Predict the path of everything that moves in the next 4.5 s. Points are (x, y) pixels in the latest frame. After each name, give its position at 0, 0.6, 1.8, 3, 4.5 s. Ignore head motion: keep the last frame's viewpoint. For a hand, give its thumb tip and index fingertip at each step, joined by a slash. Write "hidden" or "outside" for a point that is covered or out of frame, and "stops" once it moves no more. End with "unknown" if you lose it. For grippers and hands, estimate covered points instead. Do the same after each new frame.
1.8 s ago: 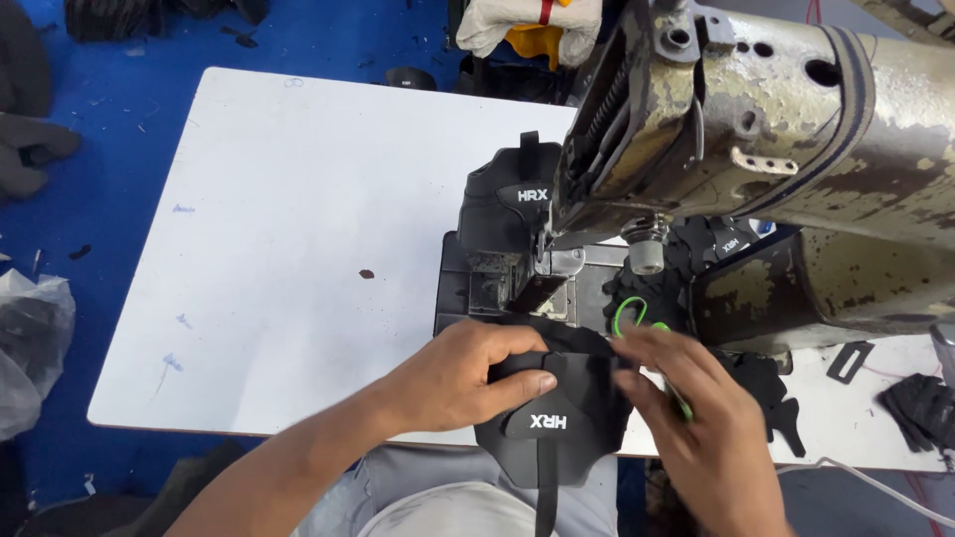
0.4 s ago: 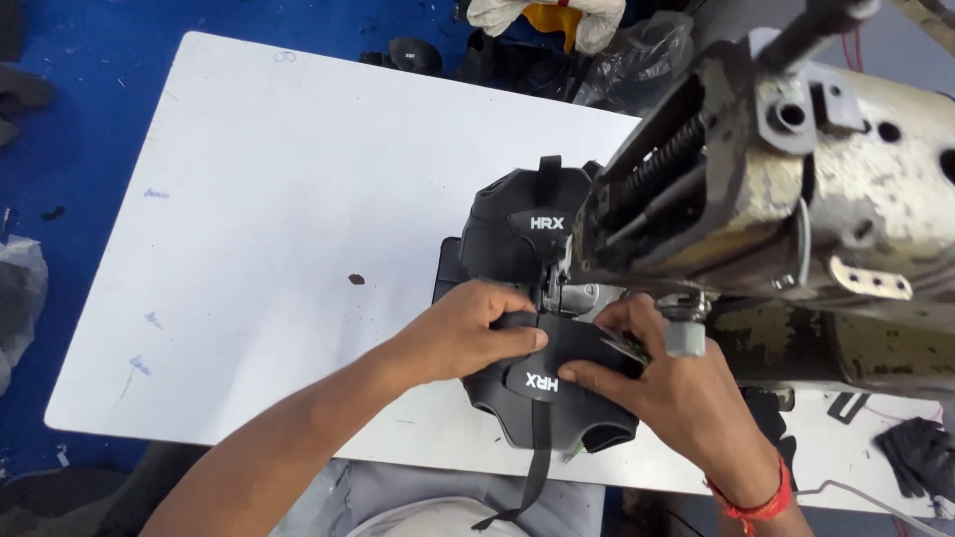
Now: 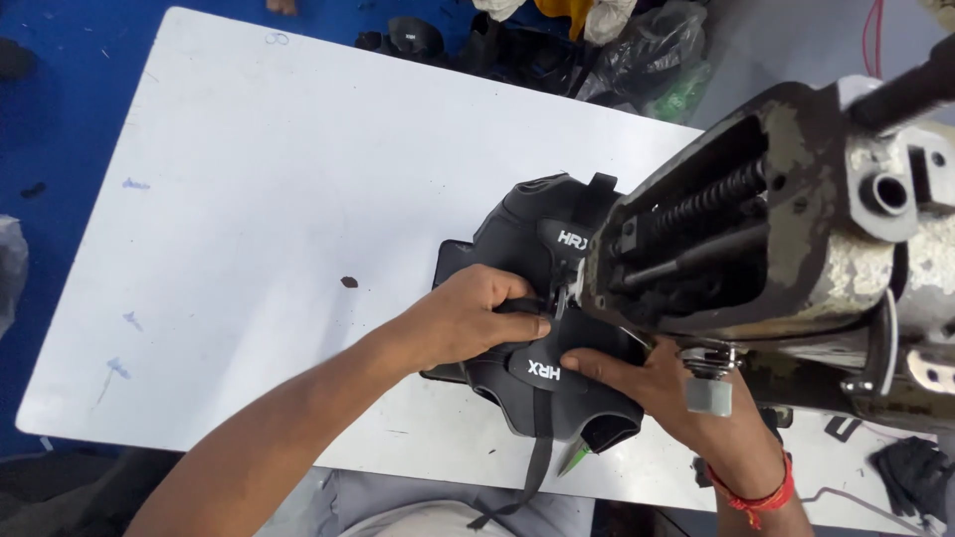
black HRX shoe upper: (549, 376) (567, 412) (580, 380) (592, 379) (566, 315)
left hand: (545, 329)/(539, 332) (545, 328)/(547, 316) (508, 266)/(499, 211) (560, 322)/(556, 259) (519, 290)/(503, 257)
right hand: (571, 368)/(595, 330) (580, 361)/(596, 330) (588, 358)/(599, 324) (602, 333)/(635, 317) (684, 251)/(684, 237)

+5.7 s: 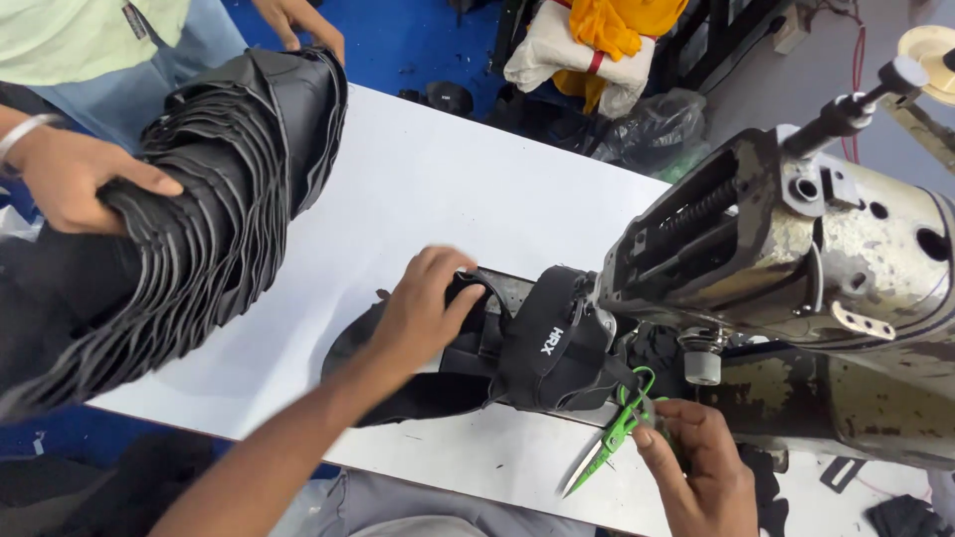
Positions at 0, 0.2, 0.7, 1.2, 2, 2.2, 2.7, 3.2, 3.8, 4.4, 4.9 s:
black HRX shoe upper: (555, 343) (555, 343) (555, 343) (555, 343) (555, 343) (555, 343) (566, 339) (548, 318) (547, 306) (552, 305) (565, 315)
black HRX shoe upper: (410, 365) (402, 331) (351, 295) (343, 285) (375, 214) (494, 122) hidden hidden hidden hidden hidden
small green thread snips: (657, 422) (639, 419) (554, 350) (531, 335) (544, 344) (587, 356) (675, 380) (634, 347) (628, 341) (626, 343) (638, 346)
left hand: (483, 296)/(470, 264) (518, 417)/(489, 344) (431, 407)/(454, 354) (420, 395)/(452, 343) (426, 356)/(479, 319) (425, 210)/(450, 136) (553, 374)/(557, 301) (563, 321)/(546, 304) (559, 330)/(548, 298) stops
right hand: (642, 433)/(660, 408) (625, 430)/(643, 404) (534, 362)/(575, 349) (512, 337)/(552, 337) (517, 345)/(562, 340) (636, 395)/(636, 371) (650, 366)/(645, 341) (589, 346)/(593, 353) (588, 329)/(593, 356) (581, 337)/(601, 363) (658, 330)/(637, 333)

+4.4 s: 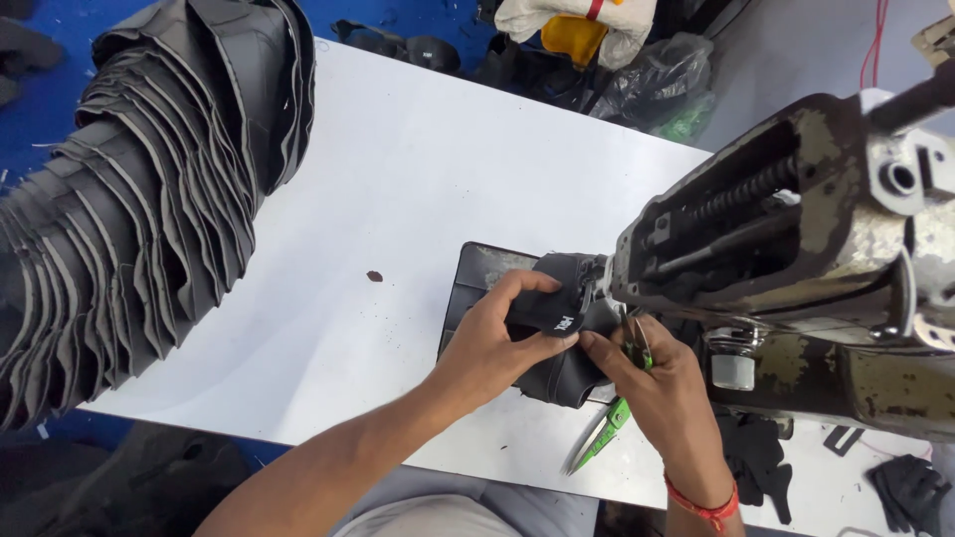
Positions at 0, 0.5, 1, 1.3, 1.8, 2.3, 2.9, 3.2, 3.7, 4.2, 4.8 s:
black HRX shoe upper: (564, 328) (578, 342) (576, 344) (577, 342) (583, 337) (585, 336) (573, 327) (568, 322) (564, 314) (574, 300) (571, 291)
small green thread snips: (639, 345) (652, 348) (666, 351) (668, 352) (666, 397) (677, 357) (651, 347) (646, 341) (648, 343) (644, 342) (644, 324)
left hand: (570, 338)/(556, 294) (570, 338)/(556, 292) (568, 337)/(558, 296) (564, 340)/(560, 295) (563, 333)/(552, 292) (567, 337)/(554, 292) (569, 332)/(552, 286) (563, 326)/(538, 273) (561, 307)/(567, 284) (562, 316)/(571, 272) (563, 302)/(559, 266)
right hand: (590, 338)/(612, 366) (677, 334)/(652, 335) (612, 346)/(610, 338) (614, 345)/(609, 339) (679, 339)/(653, 330) (623, 350)/(627, 341) (593, 340)/(612, 311) (585, 332)/(603, 300) (587, 330)/(605, 298) (585, 329)/(608, 299) (592, 308)/(605, 308)

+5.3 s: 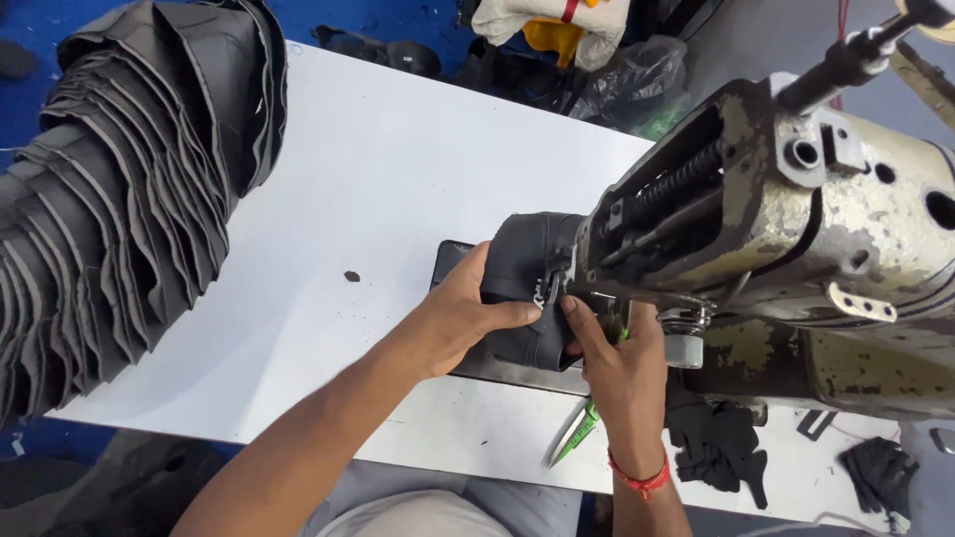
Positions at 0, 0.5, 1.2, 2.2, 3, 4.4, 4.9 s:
black HRX shoe upper: (530, 291) (532, 295) (532, 277) (520, 267) (502, 320) (516, 292) (515, 271)
small green thread snips: (621, 325) (573, 410) (569, 385) (595, 355) (580, 391) (585, 348) (590, 342)
left hand: (537, 310)/(533, 254) (535, 324)/(504, 248) (539, 305)/(516, 237) (521, 270)/(511, 243) (533, 309)/(537, 246) (537, 280)/(552, 249) (549, 257)/(577, 228)
right hand: (568, 300)/(591, 290) (532, 378)/(569, 342) (543, 358)/(568, 319) (568, 327)/(578, 291) (579, 361)/(565, 321) (595, 322)/(586, 297) (596, 332)/(598, 302)

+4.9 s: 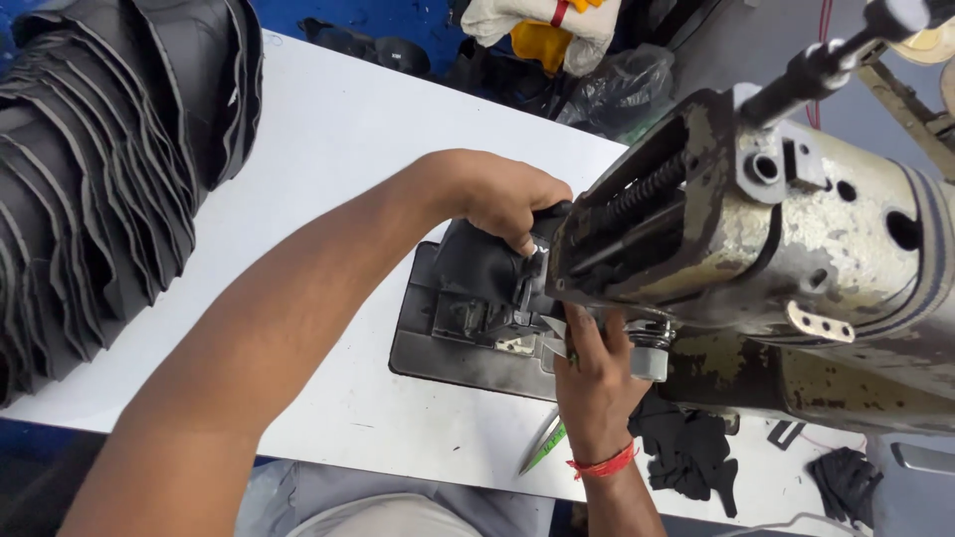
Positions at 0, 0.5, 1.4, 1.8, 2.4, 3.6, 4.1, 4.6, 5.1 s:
black HRX shoe upper: (492, 268) (518, 260) (512, 243) stops
small green thread snips: (564, 343) (557, 446) (535, 465) (534, 458) (532, 459) (359, 266) (291, 164) (358, 222) (429, 285)
large stack of black shoe uppers: (112, 179) (112, 179) (112, 179) (112, 179) (112, 179) (100, 205) (152, 190) (189, 241) (252, 287)
left hand: (525, 255)/(555, 227) (556, 201)/(540, 203) (422, 226)/(418, 210) outside/(439, 536) outside outside/(24, 182) (101, 201)/(106, 185) (190, 331)/(181, 294) (250, 392)/(211, 335)
right hand: (571, 332)/(573, 302) (544, 427)/(550, 407) (525, 456)/(530, 431) (525, 455)/(529, 428) (523, 458)/(529, 429) (333, 269)/(343, 256) (257, 156)/(311, 153) (326, 243)/(333, 209) (401, 282)/(409, 257)

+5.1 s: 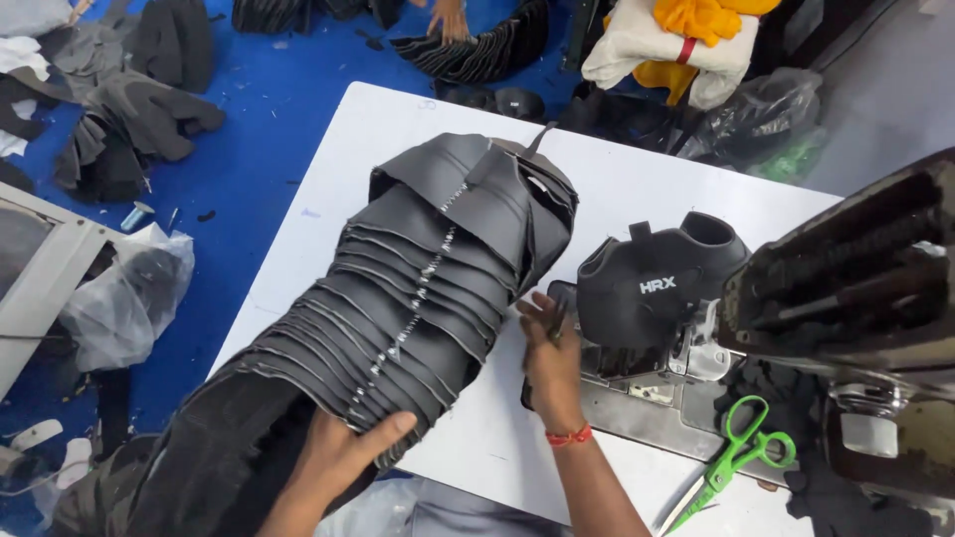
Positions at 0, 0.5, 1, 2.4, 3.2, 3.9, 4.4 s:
small green thread snips: (557, 324) (586, 211) (611, 231) (622, 295) hidden hidden hidden
large stack of black shoe uppers: (391, 321) (383, 323) hidden (323, 393) (319, 393) (301, 382) (311, 387)
small bunch of black shoe uppers: hidden hidden (469, 168) (517, 234) (496, 301) (494, 336) (503, 308)
right hand: (531, 321)/(536, 296) (580, 192)/(564, 219) (553, 234)/(544, 221) (581, 284)/(565, 295) (525, 332)/(505, 317) (509, 422)/(549, 387) (530, 365)/(556, 326)

